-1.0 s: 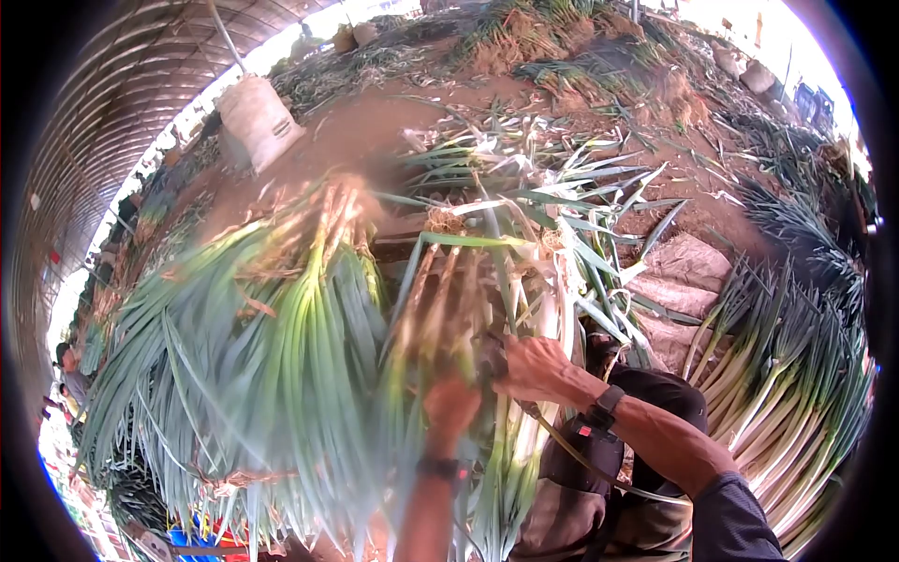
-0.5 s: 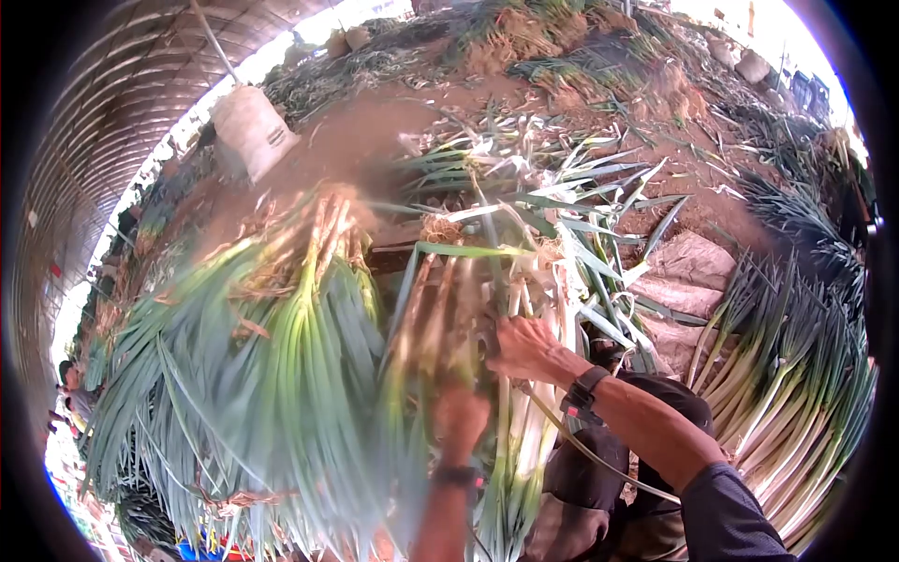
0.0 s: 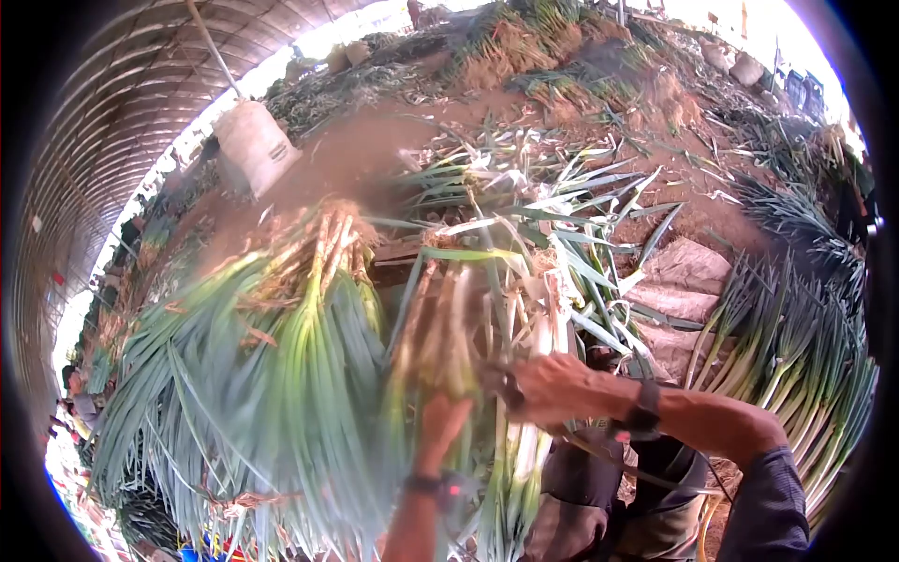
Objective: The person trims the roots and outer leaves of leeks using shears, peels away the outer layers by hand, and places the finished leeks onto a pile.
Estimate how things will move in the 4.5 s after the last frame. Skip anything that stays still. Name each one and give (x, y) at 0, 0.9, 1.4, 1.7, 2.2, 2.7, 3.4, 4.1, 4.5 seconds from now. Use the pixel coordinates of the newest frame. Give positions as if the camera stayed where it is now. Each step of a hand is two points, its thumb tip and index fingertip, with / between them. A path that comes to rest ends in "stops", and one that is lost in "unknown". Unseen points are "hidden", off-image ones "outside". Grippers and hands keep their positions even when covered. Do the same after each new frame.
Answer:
dark hand tool with hose: (500, 384) (491, 395) (503, 429) (512, 451) (511, 408) (494, 436) (494, 475) (466, 399) (491, 462)
thick leek with green leaves: (458, 368) (453, 393) (452, 406) (451, 412) (474, 414) (477, 429) (476, 426) hidden hidden
slender leek with green leaves: (428, 357) (428, 357) (428, 357) (428, 357) (428, 357) (428, 357) (421, 404) (424, 392) (423, 410)
left hand: (468, 403)/(449, 397) (467, 433)/(454, 421) (445, 430)/(440, 421) (441, 432)/(433, 411) (463, 433)/(454, 409) (452, 435)/(424, 420) (427, 432)/(415, 420) (400, 328)/(392, 312) (371, 362)/(370, 346)
right hand: (518, 417)/(496, 377) (500, 416)/(494, 370) (525, 461)/(517, 421) (526, 481)/(540, 447) (523, 440)/(507, 390) (507, 471)/(505, 428) (510, 507)/(516, 468) (472, 419)/(460, 385) (502, 491)/(500, 462)

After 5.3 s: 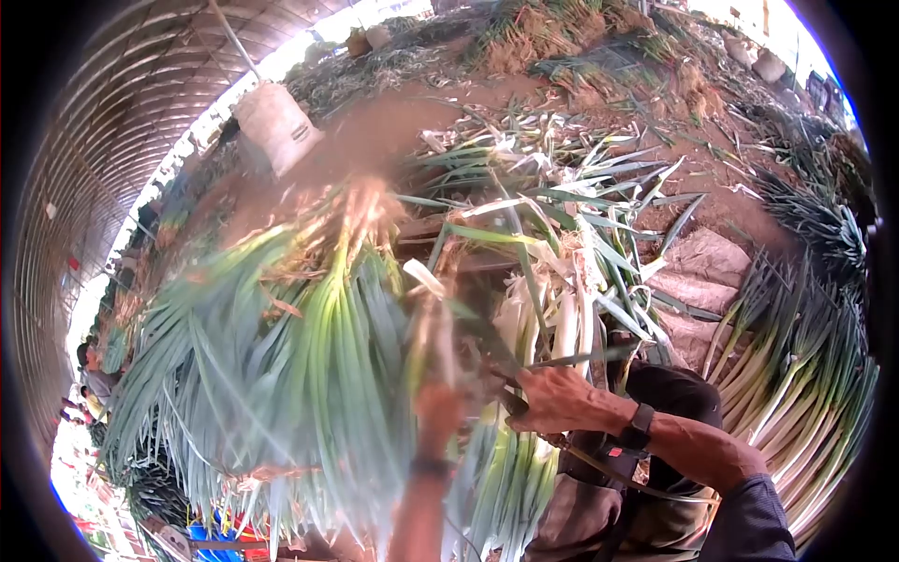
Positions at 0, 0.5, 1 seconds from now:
dark hand tool with hose: (508, 393) (505, 393) (491, 414)
slender leek with green leaves: (447, 365) (459, 386) (466, 399)
leek with brown outer skin: (417, 355) (417, 355) (403, 368)
left hand: (466, 394)/(446, 384) (461, 416)/(461, 406) (426, 398)/(410, 390)
right hand: (513, 422)/(502, 371) (513, 416)/(512, 374) (501, 445)/(517, 413)

